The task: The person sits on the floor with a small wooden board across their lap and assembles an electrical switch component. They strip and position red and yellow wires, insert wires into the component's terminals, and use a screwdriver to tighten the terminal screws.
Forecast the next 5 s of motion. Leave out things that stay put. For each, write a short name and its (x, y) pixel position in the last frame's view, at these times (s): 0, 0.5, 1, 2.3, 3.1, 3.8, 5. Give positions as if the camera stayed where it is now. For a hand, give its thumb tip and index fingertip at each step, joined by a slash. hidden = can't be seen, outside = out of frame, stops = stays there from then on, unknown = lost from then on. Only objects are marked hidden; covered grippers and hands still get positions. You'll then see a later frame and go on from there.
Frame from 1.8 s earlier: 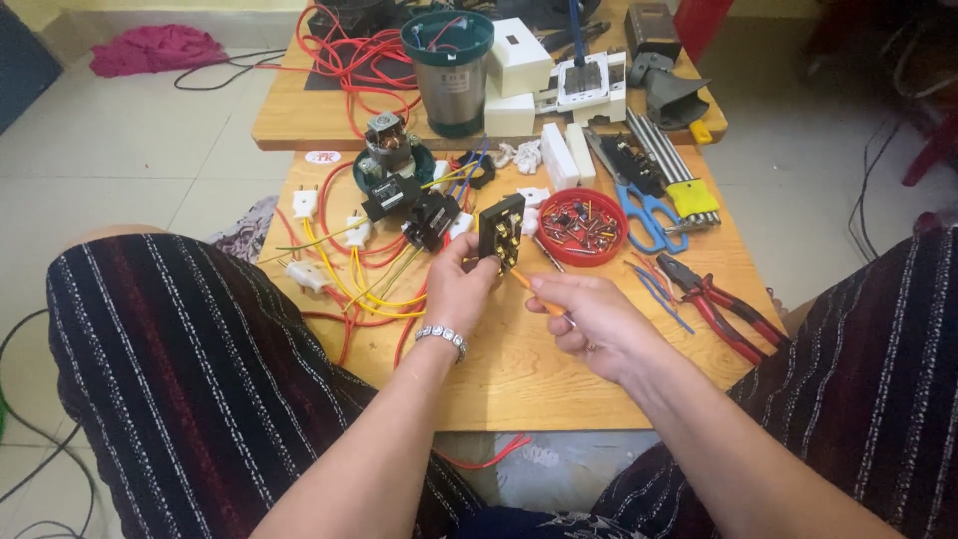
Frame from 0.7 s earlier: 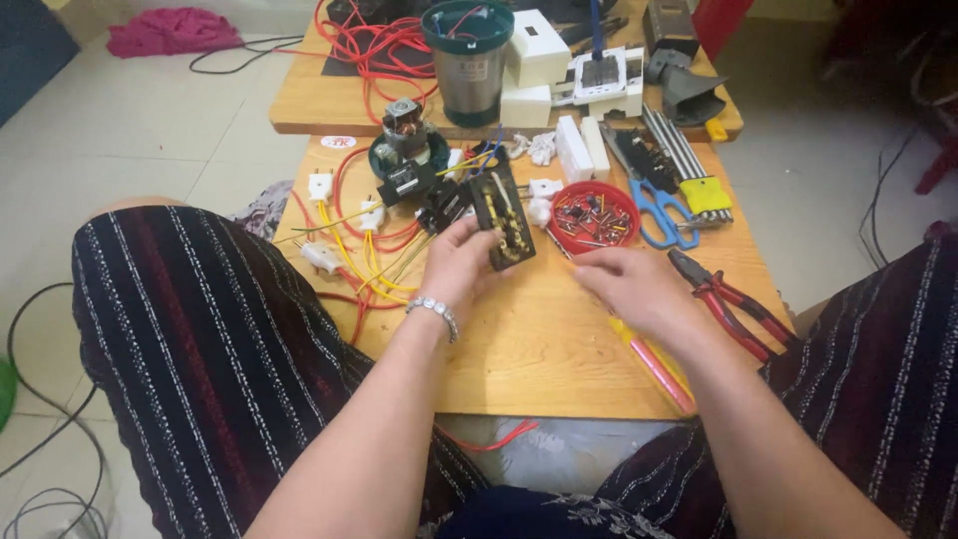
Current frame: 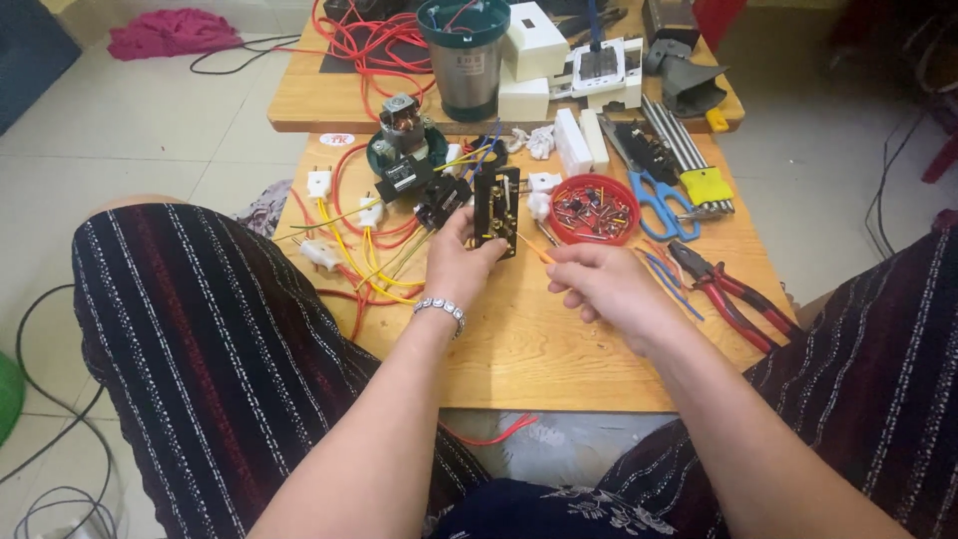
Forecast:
black switch base with brass terminals: (495, 210) (502, 210) (505, 208) (503, 211) (503, 209) (502, 209) (520, 195)
small orange screwdriver: (545, 256) (545, 258) (559, 273) (541, 254) (542, 258) (547, 259) hidden
yellow wire with white plug: (367, 281) (367, 281) (367, 281) (367, 281) (367, 281) (367, 281) (402, 282)
left hand: (502, 245)/(490, 216) (506, 248)/(496, 217) (505, 248)/(501, 214) (503, 252)/(500, 216) (503, 251)/(500, 215) (503, 251)/(500, 219) (495, 207)/(546, 191)
right hand: (552, 269)/(555, 257) (553, 262)/(551, 256) (555, 257)/(542, 263) (548, 272)/(543, 254) (556, 263)/(544, 265) (549, 284)/(546, 255) (540, 231)/(533, 221)

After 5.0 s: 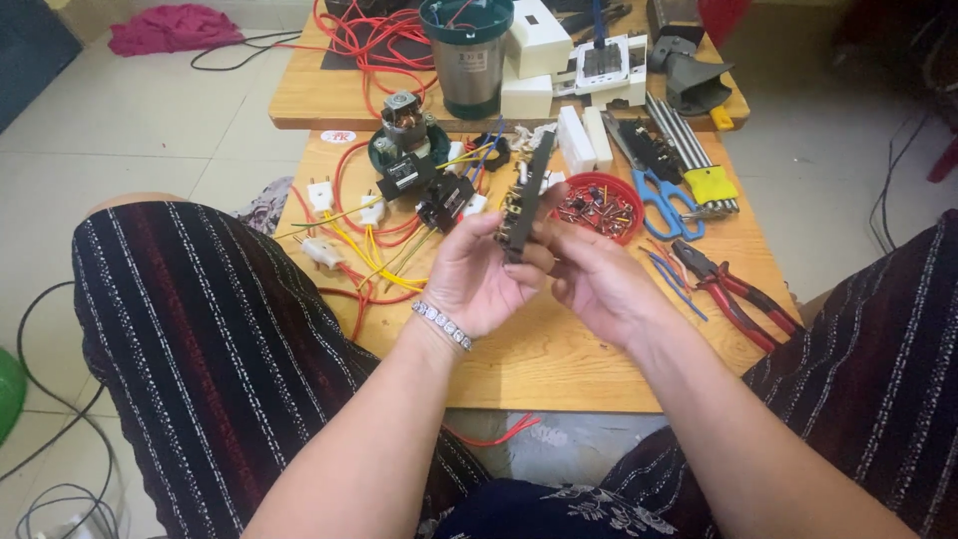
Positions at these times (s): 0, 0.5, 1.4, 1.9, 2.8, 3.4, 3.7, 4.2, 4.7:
black switch base with brass terminals: (525, 195) (508, 209) (525, 256) (518, 264) (518, 264) (518, 264) (518, 264) (518, 264) (522, 250)
yellow wire with white plug: (404, 281) (527, 278) (519, 299) (517, 312) (514, 314) stops
left hand: (500, 207)/(551, 190) (500, 206)/(503, 209) (528, 249)/(516, 226) (531, 218)/(520, 217) (514, 219)/(513, 220) (524, 215)/(521, 213) (514, 206)/(515, 207) (523, 209)/(519, 205) (529, 285)/(499, 241)
right hand: (544, 231)/(537, 221) (557, 223)/(561, 215) (563, 228)/(556, 229) (545, 244)/(542, 243) (536, 249)/(547, 242) (543, 248)/(536, 253) (541, 242)/(532, 248) (549, 237)/(539, 242) (554, 258)/(553, 255)

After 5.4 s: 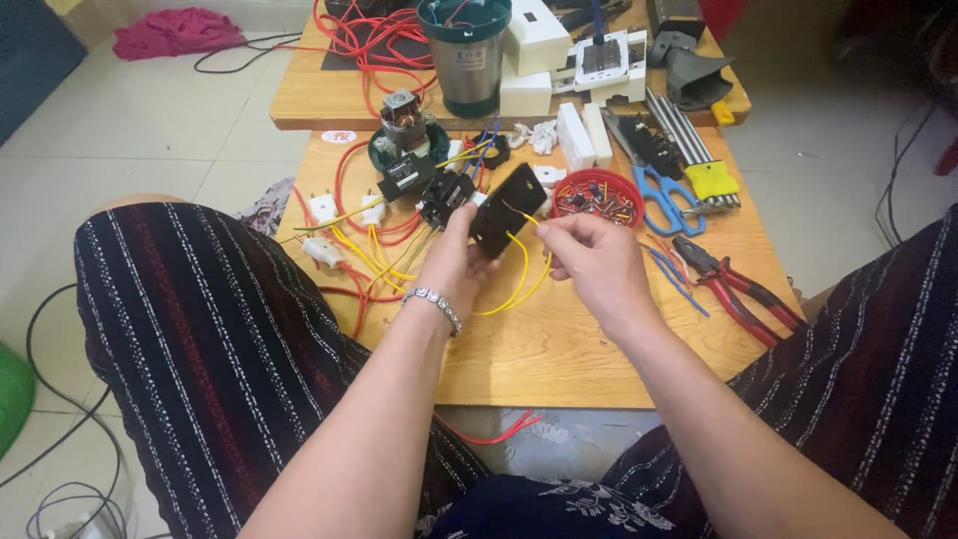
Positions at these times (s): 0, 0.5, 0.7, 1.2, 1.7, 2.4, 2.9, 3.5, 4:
black switch base with brass terminals: (507, 210) (525, 225) (528, 227) (534, 230) (538, 231) (533, 216) (533, 217) (539, 221) (523, 214)
yellow wire with white plug: (501, 307) (506, 312) (507, 311) (508, 311) (510, 312) (507, 314) (500, 314) (410, 313) (411, 310)
left hand: (475, 198)/(479, 219) (493, 195)/(497, 227) (499, 196)/(498, 228) (510, 204)/(502, 234) (530, 205)/(515, 232) (533, 240)/(518, 212) (533, 245)/(525, 211) (543, 250)/(503, 187) (515, 215)/(507, 237)
right hand: (542, 231)/(539, 227) (550, 242)/(551, 242) (552, 244)/(550, 242) (552, 247)/(554, 244) (547, 248)/(549, 244) (541, 240)/(542, 237) (541, 241)/(539, 238) (563, 215)/(552, 230) (540, 216)/(523, 227)

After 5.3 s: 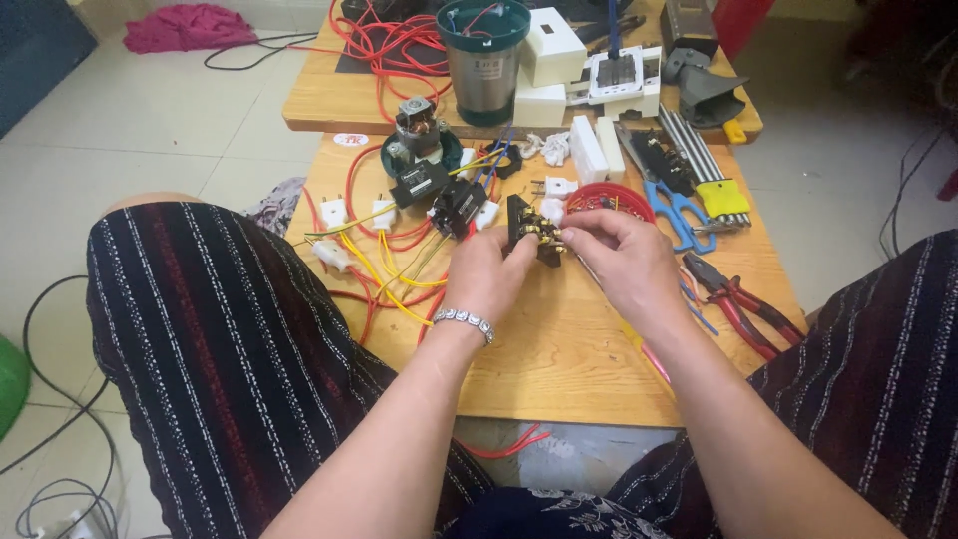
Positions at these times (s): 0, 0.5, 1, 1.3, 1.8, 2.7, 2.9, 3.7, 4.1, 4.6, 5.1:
black switch base with brass terminals: (534, 231) (538, 233) (544, 240) (549, 243) (552, 244) (547, 238) (548, 236) (547, 237) (548, 237) (540, 234) (532, 223)
left hand: (537, 242)/(528, 255) (538, 242)/(531, 256) (542, 247)/(537, 268) (544, 250)/(537, 272) (547, 251)/(535, 278) (545, 242)/(538, 275) (546, 242)/(541, 272) (545, 244)/(541, 267) stops
right hand: (569, 241)/(565, 224) (568, 243)/(565, 236) (568, 242)/(564, 238) (567, 240)/(566, 239) (567, 240)/(566, 238) (567, 238)/(567, 236) (570, 235)/(568, 236) (573, 234)/(569, 236) (575, 235)/(569, 236) (564, 237)/(567, 238) (553, 241)/(562, 245)

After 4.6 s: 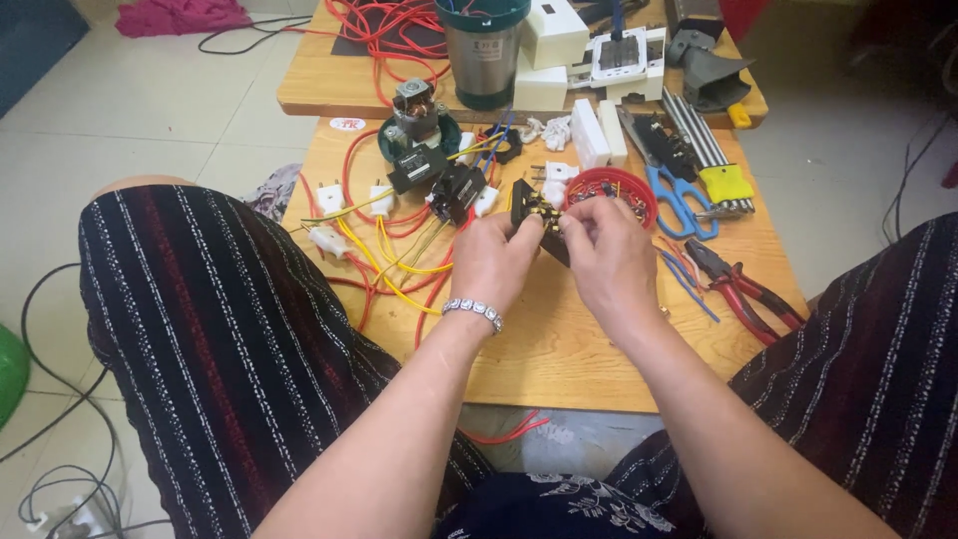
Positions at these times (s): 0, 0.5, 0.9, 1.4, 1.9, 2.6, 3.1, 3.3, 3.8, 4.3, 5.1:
black switch base with brass terminals: (539, 220) (532, 208) (540, 210) (553, 213) (565, 209) (561, 212) (552, 214) (540, 215) (530, 215) (533, 216) (479, 190)
yellow wire with white plug: (419, 305) (423, 305) (430, 306) (405, 294) (414, 285) (416, 284) (419, 285) (421, 286) (421, 285) (413, 284) (391, 277)
left hand: (538, 224)/(537, 256) (535, 220)/(537, 250) (547, 225)/(538, 248) (519, 206)/(524, 223) (523, 208)/(506, 200) (537, 223)/(528, 215) (515, 213)/(517, 211) (507, 216)/(509, 219) (496, 217)/(497, 219) (509, 211)/(509, 223) (469, 202)/(451, 189)
right hand: (564, 223)/(567, 224) (552, 227)/(561, 231) (554, 223)/(554, 232) (605, 188)/(600, 199) (586, 204)/(595, 196) (574, 208)/(588, 201) (565, 210)/(582, 203) (556, 218)/(577, 206) (542, 222)/(567, 205) (549, 221)/(569, 203) (617, 219)/(627, 200)

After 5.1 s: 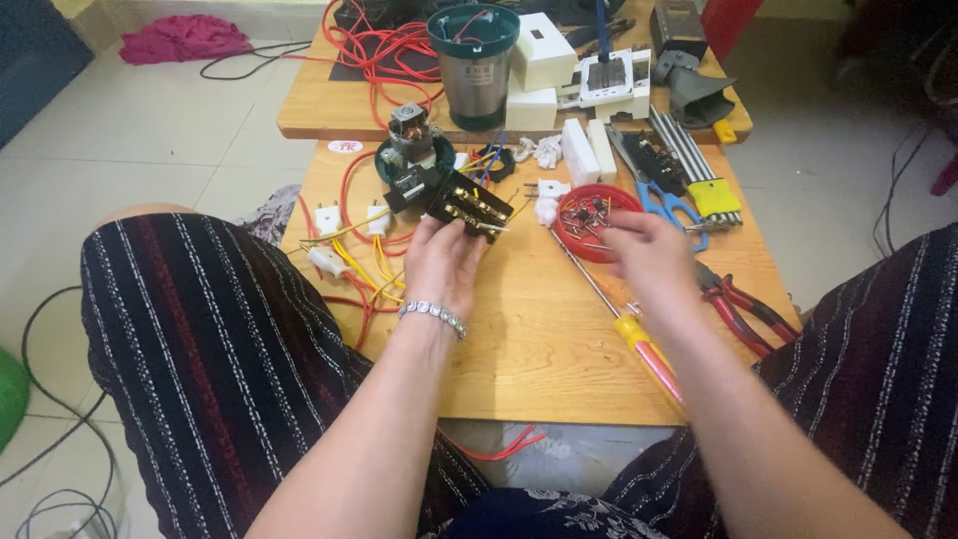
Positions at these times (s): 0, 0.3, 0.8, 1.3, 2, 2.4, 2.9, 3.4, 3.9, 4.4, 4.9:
black switch base with brass terminals: (470, 207) (484, 211) (489, 220) (493, 218) stops
small orange screwdriver: (629, 305) (629, 305) (609, 295) (538, 271) (538, 274) (539, 268) (536, 258) (536, 256) (531, 257) (532, 261) (536, 266)
left hand: (460, 218)/(443, 206) (479, 228)/(465, 211) (488, 235)/(474, 223) (489, 237)/(478, 223) (489, 237)/(479, 224) (491, 236)/(481, 223) (493, 236)/(481, 219) (492, 237)/(480, 220) stops
right hand: (604, 232)/(614, 214) (617, 296)/(620, 297) (630, 304)/(634, 302) (562, 277)/(548, 265) (547, 286)/(548, 272) (546, 281)/(547, 268) (546, 280)/(542, 279) (547, 276)/(544, 276) (551, 274)/(548, 283) (546, 282)/(547, 286) (542, 281)/(549, 275)

